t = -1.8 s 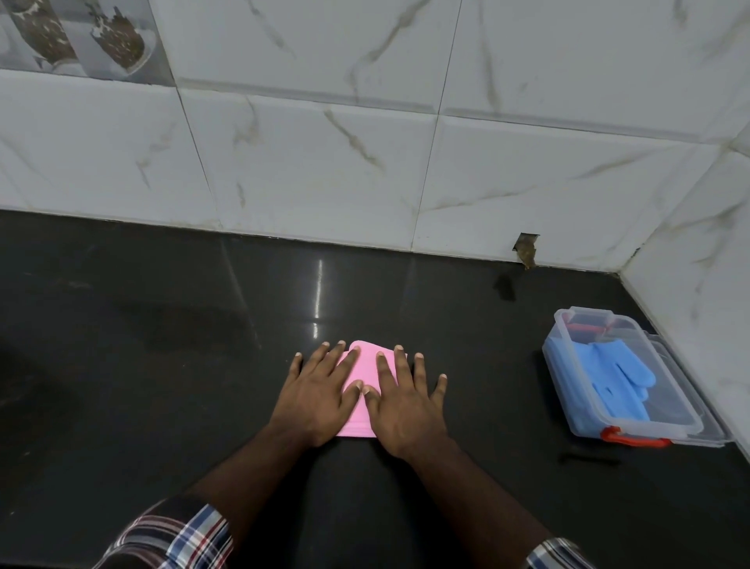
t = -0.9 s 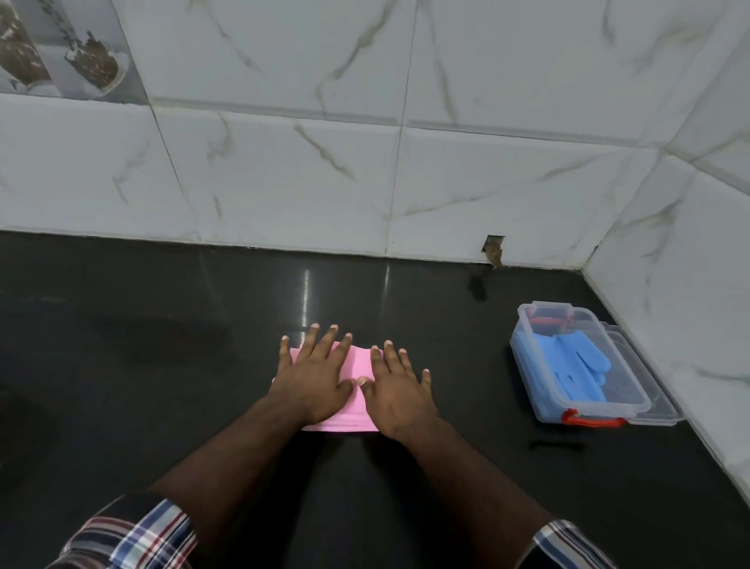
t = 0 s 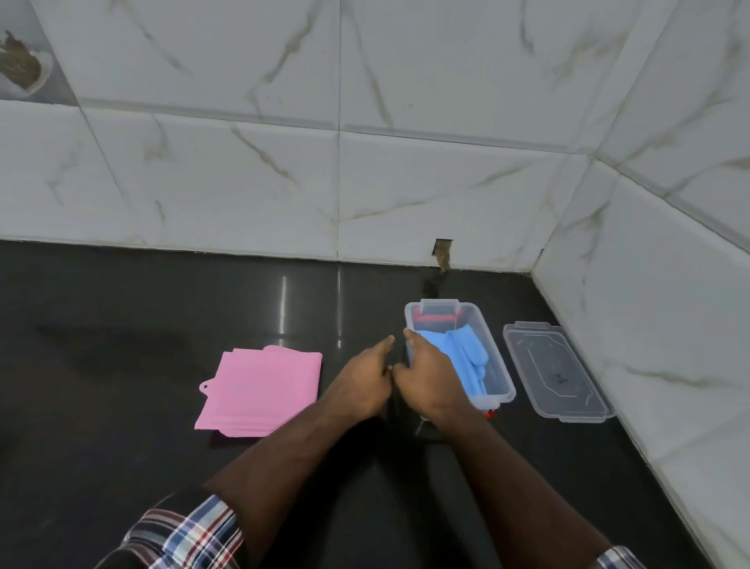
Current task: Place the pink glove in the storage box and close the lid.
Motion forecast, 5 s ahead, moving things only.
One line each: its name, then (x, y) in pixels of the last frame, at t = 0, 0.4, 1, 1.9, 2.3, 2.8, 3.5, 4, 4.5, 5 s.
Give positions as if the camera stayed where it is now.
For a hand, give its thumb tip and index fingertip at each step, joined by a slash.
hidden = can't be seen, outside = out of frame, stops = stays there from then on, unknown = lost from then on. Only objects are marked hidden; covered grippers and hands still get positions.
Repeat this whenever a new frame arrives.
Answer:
pink rubber glove: (260, 392) (260, 392) (259, 390) (246, 371) (237, 353) (269, 356) (357, 342) (365, 352) (359, 359) (376, 358)
clear plastic storage box with red handles: (458, 357) (371, 351) (348, 356) stops
left hand: (387, 369)/(391, 335) (306, 364)/(334, 338) (257, 372)/(278, 358) (251, 384)/(266, 379) (195, 326)/(222, 323) (223, 318)/(244, 316) (318, 331)/(327, 313) (337, 342)/(338, 328) (338, 353)/(332, 333) (354, 376)/(349, 347)
right hand: (400, 363)/(409, 328) (317, 356)/(323, 322) (268, 377)/(295, 345) (258, 348)/(282, 314) (256, 321)/(294, 283) (277, 337)/(286, 312) (366, 328)/(375, 293) (373, 333)/(379, 303) (358, 341)/(361, 319) (390, 371)/(381, 333)

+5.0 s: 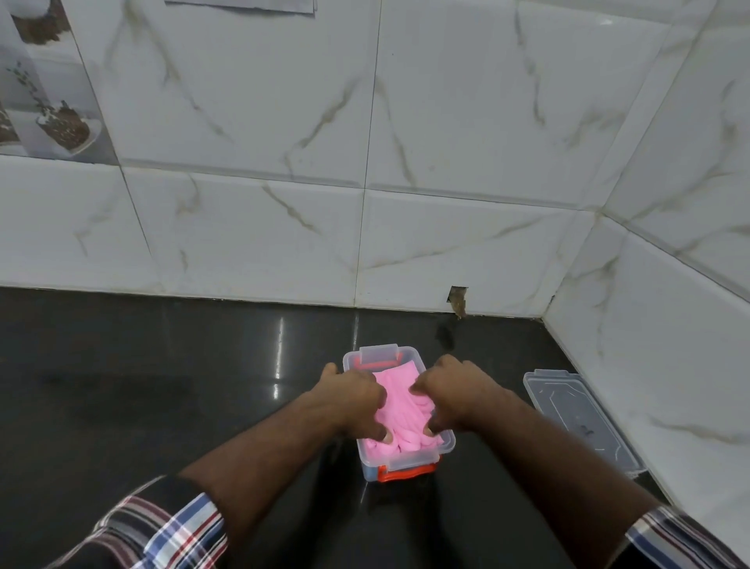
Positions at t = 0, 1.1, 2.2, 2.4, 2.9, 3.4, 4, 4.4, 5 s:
pink rubber glove: (401, 411) (399, 411) (367, 393) (366, 397) (361, 409) stops
clear plastic storage box with red handles: (397, 415) (393, 413) (370, 407) (367, 410) (364, 418) stops
clear plastic lid: (581, 419) (581, 419) (581, 419) (581, 419) (581, 419) (581, 419) (504, 445) (465, 370) (372, 382)
left hand: (389, 434)/(379, 402) (399, 442)/(386, 405) (359, 438)/(363, 420) (371, 441)/(365, 433) (439, 416)/(439, 380) (515, 446)/(516, 415) (505, 453)/(486, 428) (459, 341)/(479, 369) (340, 384)/(344, 363)
right hand: (424, 428)/(410, 387) (416, 418)/(407, 404) (390, 422)/(379, 413) (387, 425)/(385, 407) (454, 407)/(448, 395) (536, 464)/(541, 453) (527, 438)/(538, 427) (503, 371)/(493, 352) (420, 375)/(432, 357)

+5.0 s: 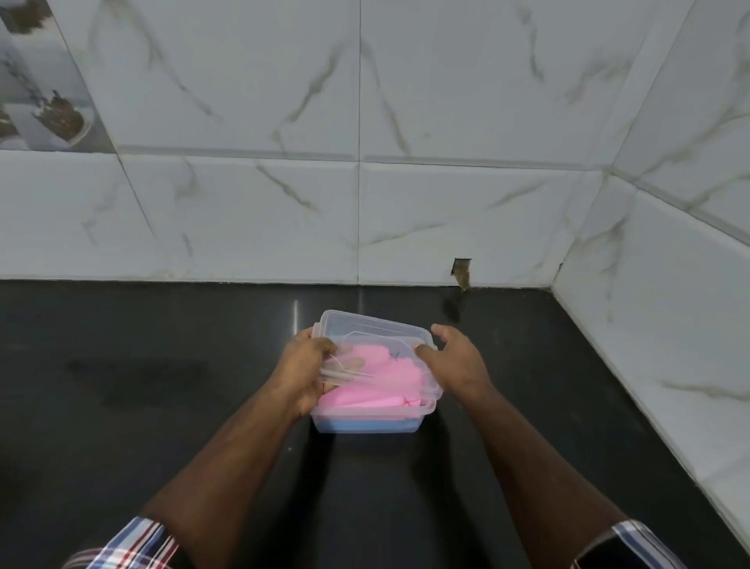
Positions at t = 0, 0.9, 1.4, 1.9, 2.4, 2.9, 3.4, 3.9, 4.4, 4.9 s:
clear plastic storage box with red handles: (373, 392) (373, 392) (373, 392) (373, 392) (373, 392) (360, 394) (354, 394) (394, 387) (388, 351) (383, 314)
clear plastic lid: (375, 355) (366, 373) (365, 375) (367, 377) (367, 377) (360, 381) (355, 382) (392, 377) (386, 339) (382, 305)
left hand: (339, 355)/(342, 335) (306, 354)/(308, 368) (315, 349)/(309, 331) (360, 354)/(353, 326) (357, 353)/(352, 324) (356, 371)/(345, 384) (315, 377)/(305, 369) (355, 378)/(361, 370) (379, 368)/(379, 364) (384, 321)/(376, 317)
right hand: (419, 345)/(432, 328) (393, 349)/(421, 329) (390, 355)/(417, 330) (370, 356)/(385, 331) (371, 358)/(386, 332) (381, 349)/(400, 348) (393, 358)/(400, 367) (441, 356)/(433, 356) (400, 341)/(390, 332) (420, 332)/(415, 316)

